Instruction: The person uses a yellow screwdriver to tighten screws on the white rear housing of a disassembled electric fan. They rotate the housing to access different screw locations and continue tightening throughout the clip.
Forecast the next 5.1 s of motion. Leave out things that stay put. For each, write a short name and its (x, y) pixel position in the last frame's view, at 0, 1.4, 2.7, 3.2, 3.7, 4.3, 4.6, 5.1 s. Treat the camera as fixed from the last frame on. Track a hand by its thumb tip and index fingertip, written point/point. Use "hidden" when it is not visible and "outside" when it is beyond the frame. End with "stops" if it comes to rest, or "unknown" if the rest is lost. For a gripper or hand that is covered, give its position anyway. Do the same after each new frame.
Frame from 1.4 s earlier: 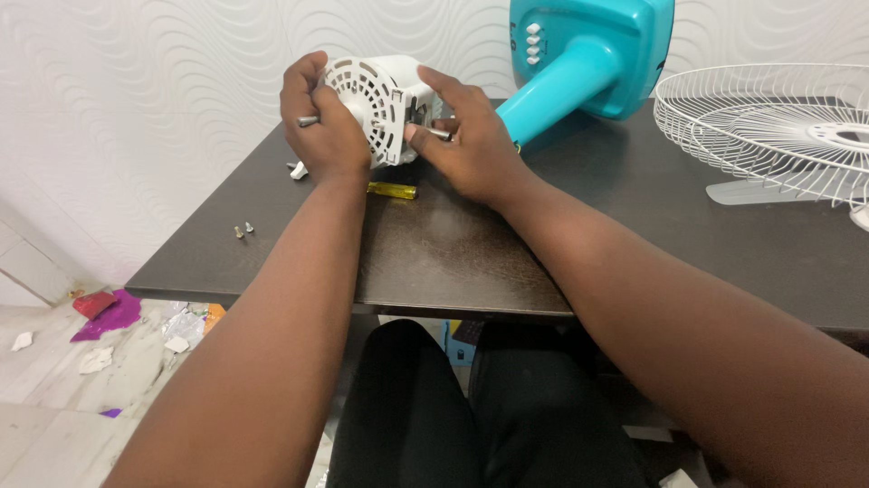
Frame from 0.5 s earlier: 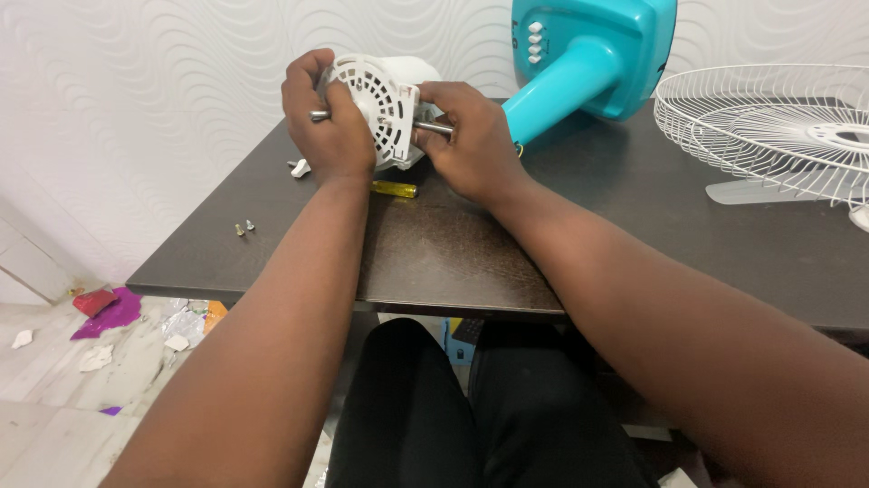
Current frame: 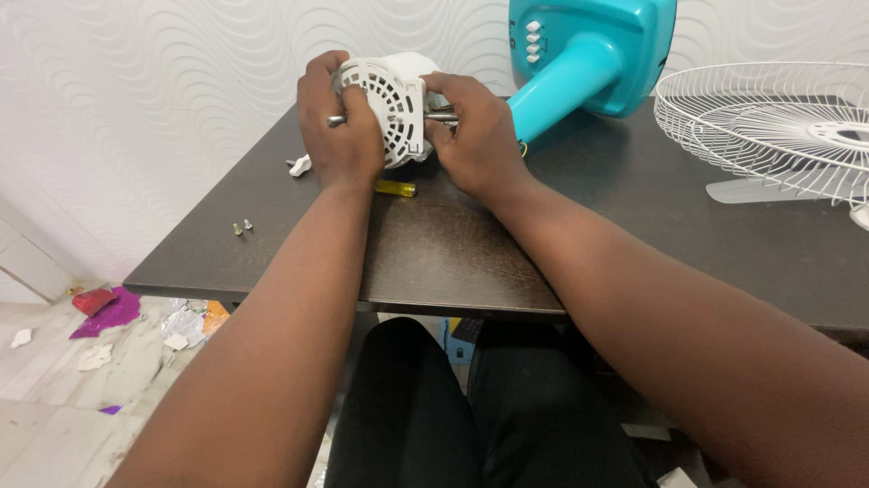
yellow screwdriver: (391, 187) (448, 129) (441, 126) (442, 142) (444, 142) (450, 148) stops
left hand: (347, 86)/(342, 61) (412, 125)/(356, 61) (406, 160)/(330, 99) (400, 158)/(342, 74) (403, 158)/(344, 74) (409, 154)/(331, 118) (407, 156)/(332, 110) (405, 156)/(329, 118)
right hand: (423, 124)/(426, 79) (441, 122)/(453, 119) (427, 126)/(450, 117) (428, 141)/(442, 129) (420, 142)/(441, 137) (426, 146)/(442, 135) (427, 148)/(437, 139) (432, 140)/(440, 131)

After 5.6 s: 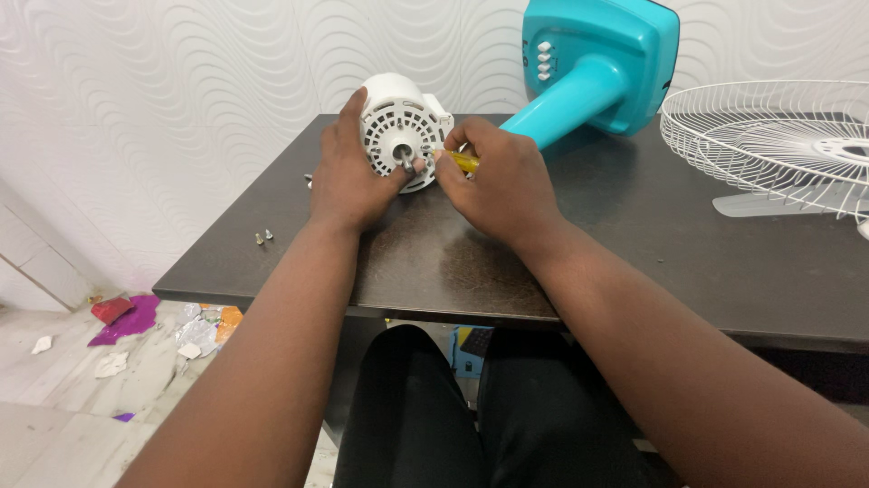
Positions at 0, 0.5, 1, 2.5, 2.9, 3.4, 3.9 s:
left hand: (418, 172)/(353, 89) (423, 172)/(355, 85) (413, 172)/(365, 94) (424, 167)/(383, 91) (424, 171)/(347, 98) (418, 172)/(355, 95) (412, 173)/(354, 95)
right hand: (439, 158)/(454, 151) (437, 155)/(454, 153) (439, 157)/(459, 160) (440, 162)/(454, 162) (441, 149)/(470, 158) (435, 163)/(446, 153) (437, 156)/(454, 146)

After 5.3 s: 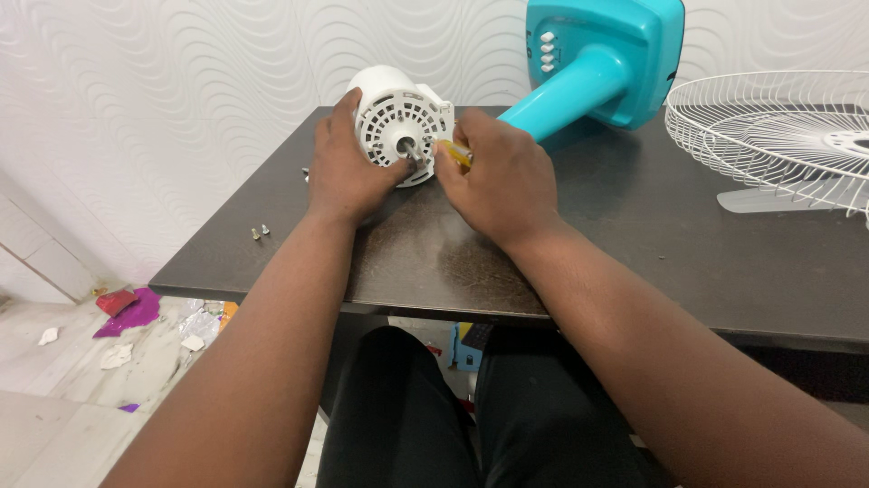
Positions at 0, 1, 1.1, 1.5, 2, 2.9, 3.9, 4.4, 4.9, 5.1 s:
yellow screwdriver: (455, 152) (460, 149) (460, 151) (459, 153) (456, 152) (454, 151) (480, 82) (484, 92) (482, 98) (488, 99)
right hand: (438, 148)/(462, 146) (431, 146)/(458, 149) (434, 147)/(450, 141) (436, 150)/(449, 144) (438, 151)/(440, 140) (434, 156)/(435, 141) (457, 80)/(464, 85) (464, 90)/(470, 90) (467, 100)/(466, 101) (475, 94)/(472, 98)

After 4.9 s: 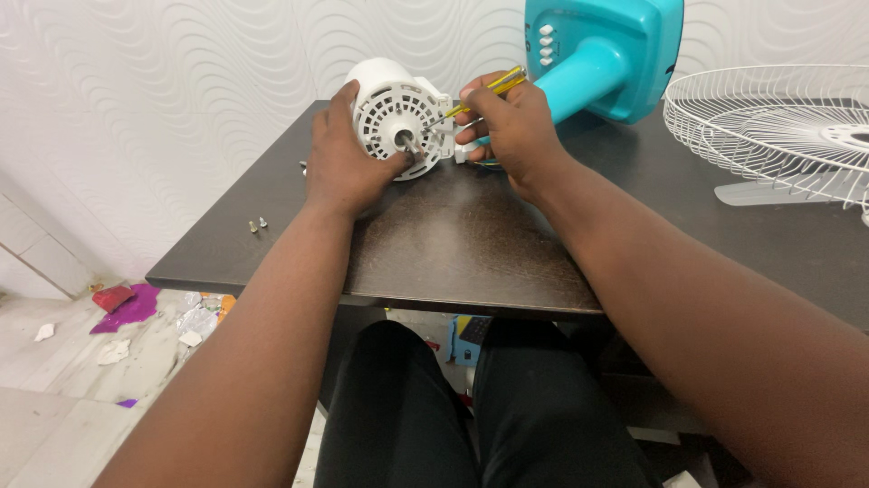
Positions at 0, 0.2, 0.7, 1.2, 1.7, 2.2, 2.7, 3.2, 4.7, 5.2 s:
yellow screwdriver: (485, 92) (492, 93) (464, 119) (457, 127) (466, 125) (464, 135) (487, 116) (437, 127) stops
right hand: (471, 95)/(468, 95) (478, 88)/(475, 93) (439, 117)/(457, 114) (433, 134)/(449, 123) (427, 123)/(455, 122) (432, 139)/(438, 133) (457, 94)/(460, 118) (419, 136)/(434, 117) (423, 139)/(437, 113) (427, 141)/(428, 124)

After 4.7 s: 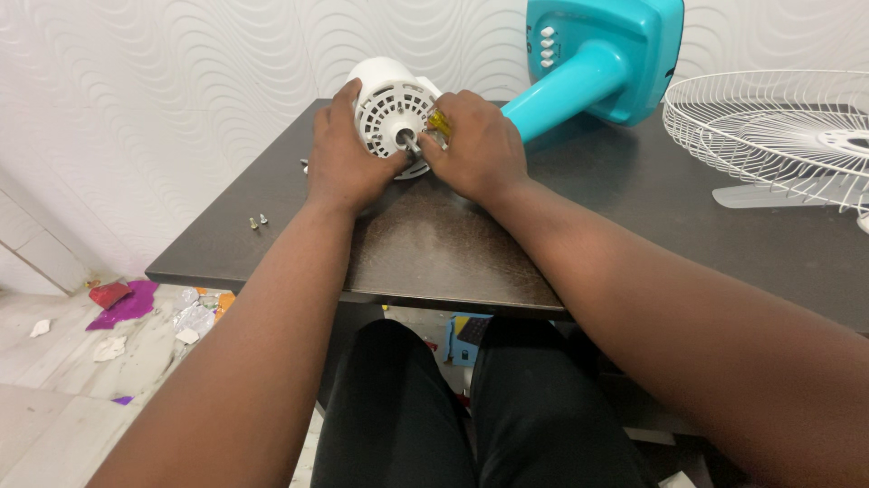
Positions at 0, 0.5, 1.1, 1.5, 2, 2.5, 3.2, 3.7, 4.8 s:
yellow screwdriver: (440, 123) (437, 127) (440, 122) (441, 125) (442, 125) (443, 124) (437, 123) (479, 112) (446, 159)
left hand: (406, 159)/(350, 80) (406, 159)/(350, 80) (408, 160)/(350, 81) (408, 161)/(351, 79) (407, 160)/(350, 82) (407, 157)/(351, 79) (406, 157)/(350, 79) (408, 159)/(347, 79) (394, 191)/(346, 156)
right hand: (424, 139)/(439, 113) (429, 140)/(430, 123) (425, 137)/(438, 112) (425, 141)/(435, 119) (426, 142)/(429, 120) (426, 141)/(435, 115) (424, 138)/(437, 116) (452, 109)/(468, 117) (424, 201)/(441, 186)

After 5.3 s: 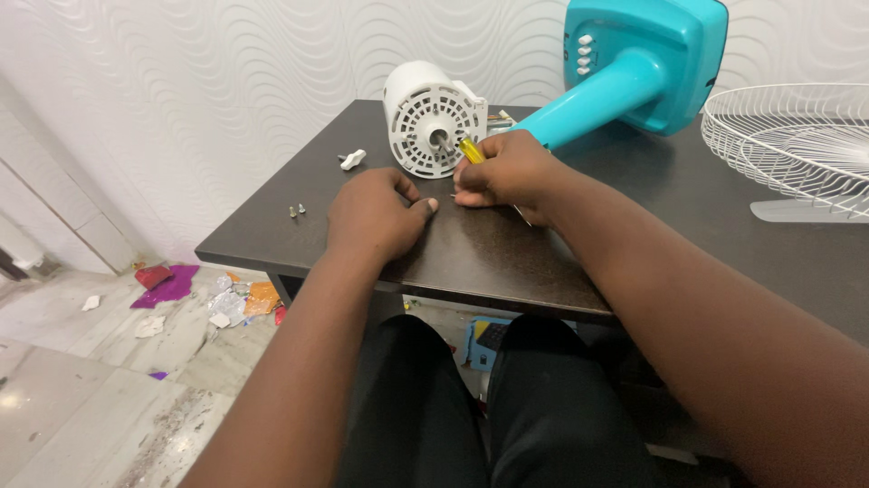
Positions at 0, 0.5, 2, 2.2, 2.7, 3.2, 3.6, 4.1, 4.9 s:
yellow screwdriver: (474, 155) (467, 166) (456, 172) stops
small metal screw: (454, 197) (451, 190) (344, 207) (343, 209) (330, 207) (311, 208) (296, 210) hidden hidden
left hand: (433, 206)/(412, 203) (446, 202)/(432, 194) (348, 214)/(327, 204) (349, 218)/(325, 223) (321, 220)/(315, 231) (316, 218)/(307, 226) (303, 219)/(277, 226) (312, 214)/(288, 203) (312, 211)/(298, 212)
right hand: (457, 179)/(457, 174) (459, 194)/(461, 191) (444, 195)/(451, 190) (444, 196)/(448, 190) (444, 193)/(453, 186) stops

